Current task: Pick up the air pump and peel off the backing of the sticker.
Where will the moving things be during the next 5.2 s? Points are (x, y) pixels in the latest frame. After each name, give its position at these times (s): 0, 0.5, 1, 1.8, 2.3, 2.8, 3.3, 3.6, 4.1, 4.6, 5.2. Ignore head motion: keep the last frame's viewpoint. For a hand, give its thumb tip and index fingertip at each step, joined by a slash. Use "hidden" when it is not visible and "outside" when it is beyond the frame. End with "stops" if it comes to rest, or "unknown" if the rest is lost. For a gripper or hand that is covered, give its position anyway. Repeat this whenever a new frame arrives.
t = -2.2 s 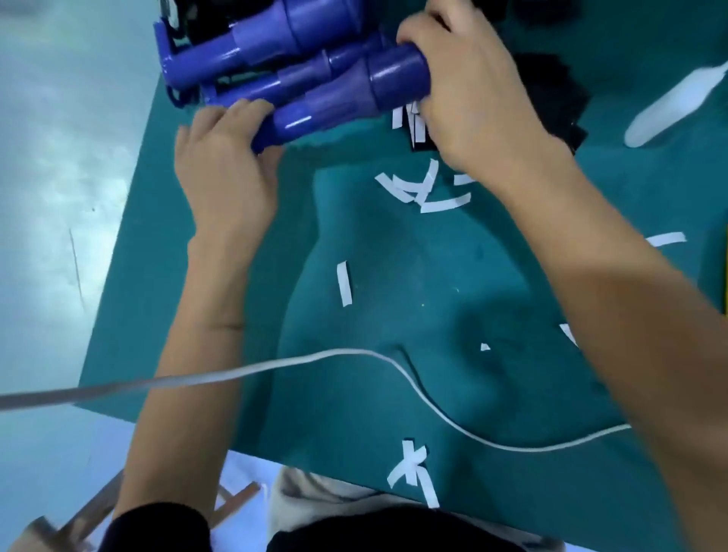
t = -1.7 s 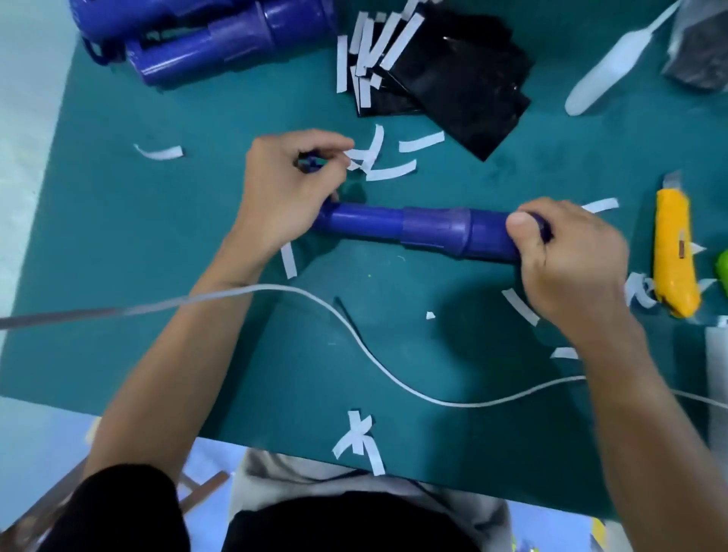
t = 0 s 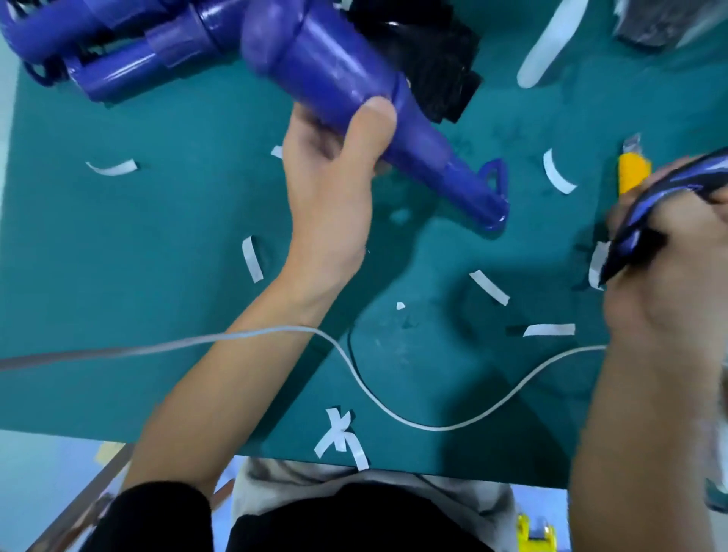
blue air pump: (381, 120) (445, 188) stops
black ProTaper sticker: (654, 203) (469, 240) (412, 273) (421, 282) (413, 305) (409, 308) (405, 305) (404, 303) (401, 301) (398, 299) (461, 281)
white sticker backing strip: hidden hidden hidden (417, 222) (412, 243) (409, 246) (407, 244) (408, 243) (405, 244) (404, 243) (319, 183)
left hand: (391, 123)/(373, 107) (381, 249)/(391, 247) (407, 250)/(396, 231) (398, 239)/(397, 232) (398, 238)/(396, 245) (390, 239)/(393, 251) (387, 250)/(393, 253) (400, 248)/(405, 244) (396, 245)/(401, 251) (396, 249)/(401, 250) (288, 179)/(298, 185)
right hand: outside (491, 260)/(506, 267) (397, 277)/(430, 240) (423, 243)/(419, 246) (418, 259)/(401, 271) (414, 255)/(402, 269) (412, 253)/(400, 264) (415, 251)/(403, 263) (416, 251)/(403, 261) (418, 250)/(411, 272) (457, 244)/(451, 250)

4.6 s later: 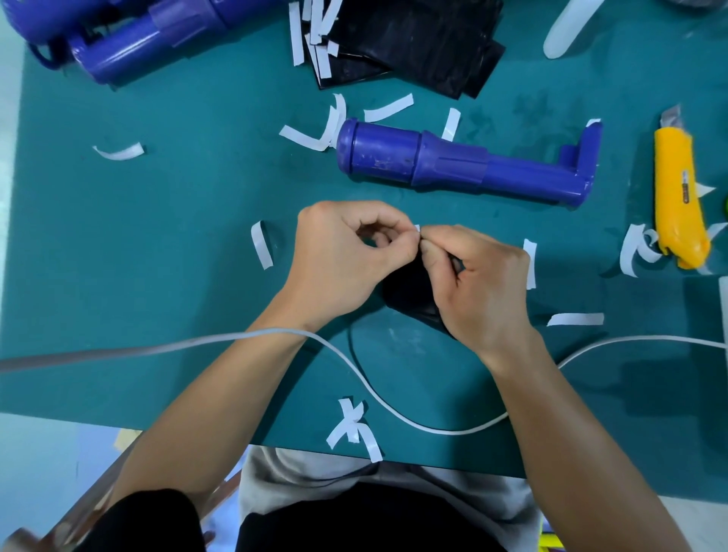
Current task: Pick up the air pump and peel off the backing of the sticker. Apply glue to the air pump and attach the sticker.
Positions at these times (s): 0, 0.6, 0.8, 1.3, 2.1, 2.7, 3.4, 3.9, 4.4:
black ProTaper sticker: (412, 287) (479, 267) (464, 331) (411, 340) stops
white sticker backing strip: (417, 229) (329, 165) (267, 147) (283, 154) stops
translucent white glue bottle: (572, 25) (572, 25) (572, 25) (572, 25) (544, 112) (541, 130) (531, 161) (506, 179) (484, 196)
left hand: (410, 233)/(415, 234) (296, 159)/(307, 164) (243, 165)/(252, 154) (366, 191)/(357, 116) (389, 187)/(365, 150) (390, 203)/(377, 150) (395, 203)/(380, 154) (394, 199)/(377, 143) (395, 200)/(378, 144)
right hand: (433, 235)/(425, 258) (476, 228)/(470, 234) (433, 255)/(429, 265) (602, 38)/outside (509, 120)/(526, 61) (551, 128)/(512, 126) (474, 160)/(495, 145) unknown

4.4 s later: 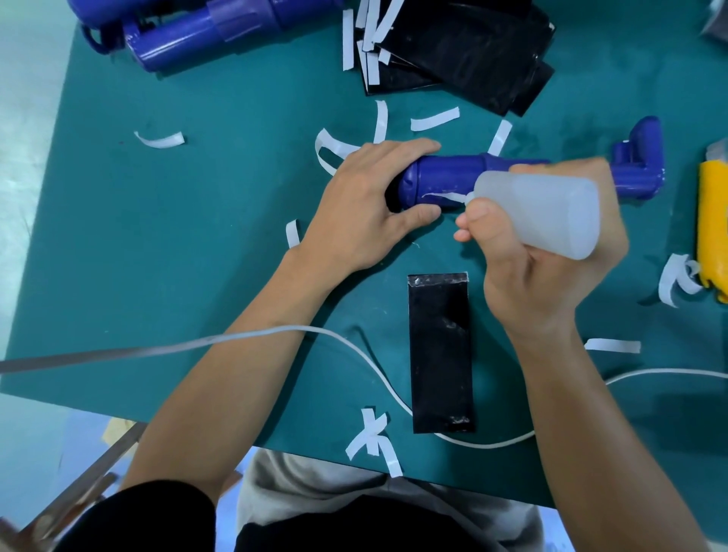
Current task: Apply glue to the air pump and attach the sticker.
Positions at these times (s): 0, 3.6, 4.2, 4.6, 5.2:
blue air pump: (518, 167) (529, 181) stops
black ProTaper sticker: (441, 353) (441, 353) (460, 310) (449, 288) (441, 267)
translucent white glue bottle: (537, 212) (649, 233) (614, 243) stops
left hand: (434, 210)/(422, 153) (358, 196)/(368, 165) (393, 207)/(394, 222) (430, 266)/(406, 278) (430, 240)/(408, 249)
right hand: (497, 185)/(505, 197) (575, 256)/(585, 225) (478, 285)/(484, 288) (475, 241)/(472, 252) (471, 214)/(468, 219)

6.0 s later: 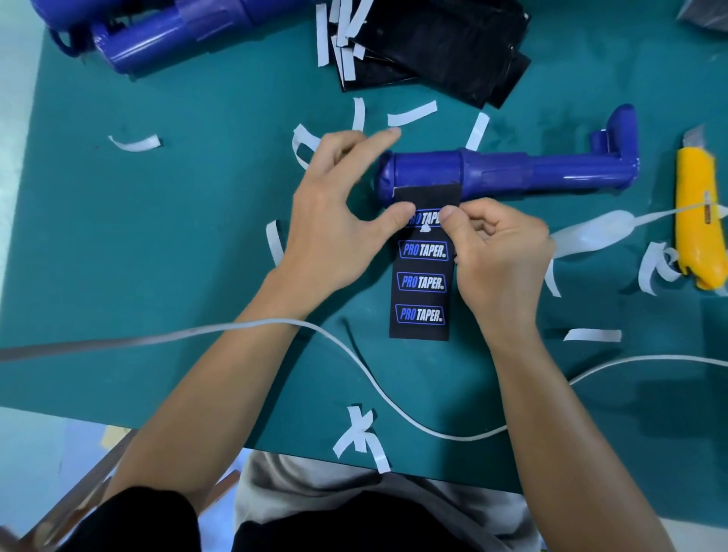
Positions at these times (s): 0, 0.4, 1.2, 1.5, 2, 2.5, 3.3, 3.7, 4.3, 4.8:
blue air pump: (508, 173) (508, 171) (508, 172) (508, 174) (508, 175) (512, 179) (500, 175) (499, 172) (493, 154) (494, 157)
black ProTaper sticker: (423, 263) (423, 263) (423, 263) (421, 265) (420, 265) (419, 265) (420, 262) (421, 258) (407, 214) (408, 212)
left hand: (405, 209)/(389, 143) (392, 206)/(403, 144) (391, 197)/(404, 150) (391, 199)/(408, 155) (413, 196)/(407, 152) (411, 193)/(409, 155) (384, 163)/(398, 150) (411, 213)/(382, 119) (393, 203)/(357, 116) (391, 191)/(359, 108)
right hand: (447, 208)/(441, 220) (452, 205)/(446, 225) (453, 203)/(449, 227) (452, 202)/(449, 230) (453, 203)/(449, 233) (439, 185)/(465, 140) (488, 203)/(481, 138) (503, 202)/(482, 154) (488, 189)/(471, 129) (483, 192)/(467, 139)

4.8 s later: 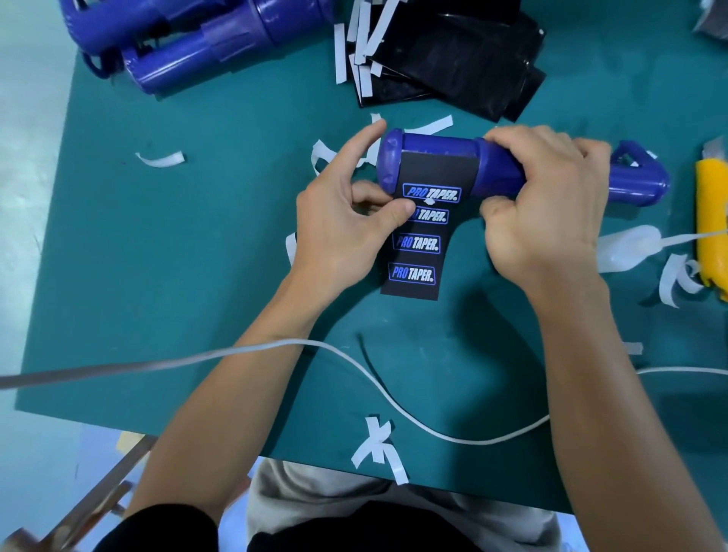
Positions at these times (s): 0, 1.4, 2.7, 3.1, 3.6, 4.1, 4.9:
blue air pump: (510, 170) (444, 249) (460, 269) (425, 259) (416, 263) (433, 266) (430, 197)
black ProTaper sticker: (424, 224) (395, 173) (432, 182) (414, 182) (417, 187) (434, 183) (506, 180)
left hand: (407, 204)/(376, 124) (390, 172)/(381, 171) (419, 163)/(431, 179) (395, 159)/(440, 175) (403, 163)/(440, 176) (427, 171)/(435, 184) (360, 234)/(406, 166)
right hand: (500, 204)/(484, 152) (432, 229)/(400, 250) (464, 226)/(424, 281) (431, 232)/(415, 265) (457, 184)/(463, 172) (457, 203)/(481, 145) (479, 215)/(533, 151)

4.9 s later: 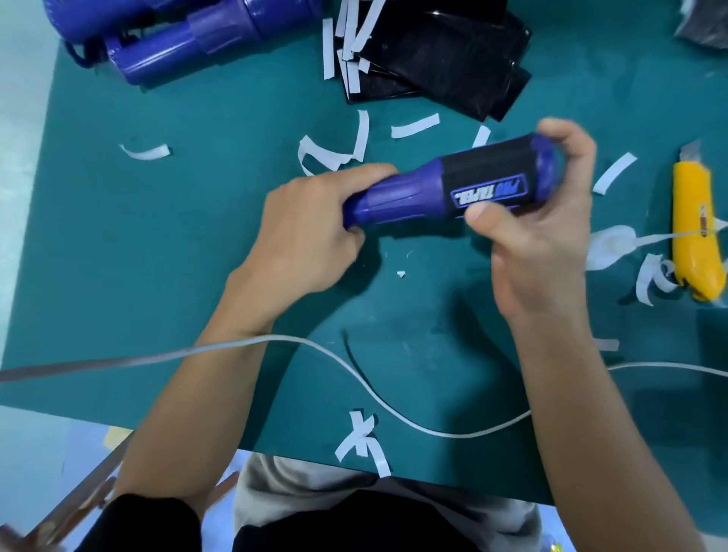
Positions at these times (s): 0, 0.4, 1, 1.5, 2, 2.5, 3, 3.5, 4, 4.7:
blue air pump: (415, 195) (375, 217) (369, 219) (372, 226) (372, 228) (372, 227) (372, 222) (374, 218) (373, 221) (373, 224)
black ProTaper sticker: (489, 179) (449, 215) (447, 215) (456, 217) (452, 220) (449, 221) (448, 218) (448, 217) (448, 218) (453, 221)
left hand: (346, 230)/(392, 163) (366, 245)/(405, 176) (433, 229)/(424, 186) (438, 223)/(426, 199) (439, 223)/(421, 201) (444, 242)/(420, 197) (439, 234)/(417, 192) (432, 235)/(416, 188) (451, 229)/(421, 196) (442, 226)/(421, 201)
right hand: (463, 213)/(516, 151) (444, 245)/(464, 198) (453, 231)/(473, 228) (461, 230)/(491, 223) (471, 226)/(476, 211) (473, 226)/(474, 227) (475, 226)/(480, 227) (480, 223)/(485, 223) (476, 221)/(482, 221) (480, 233)/(486, 227)

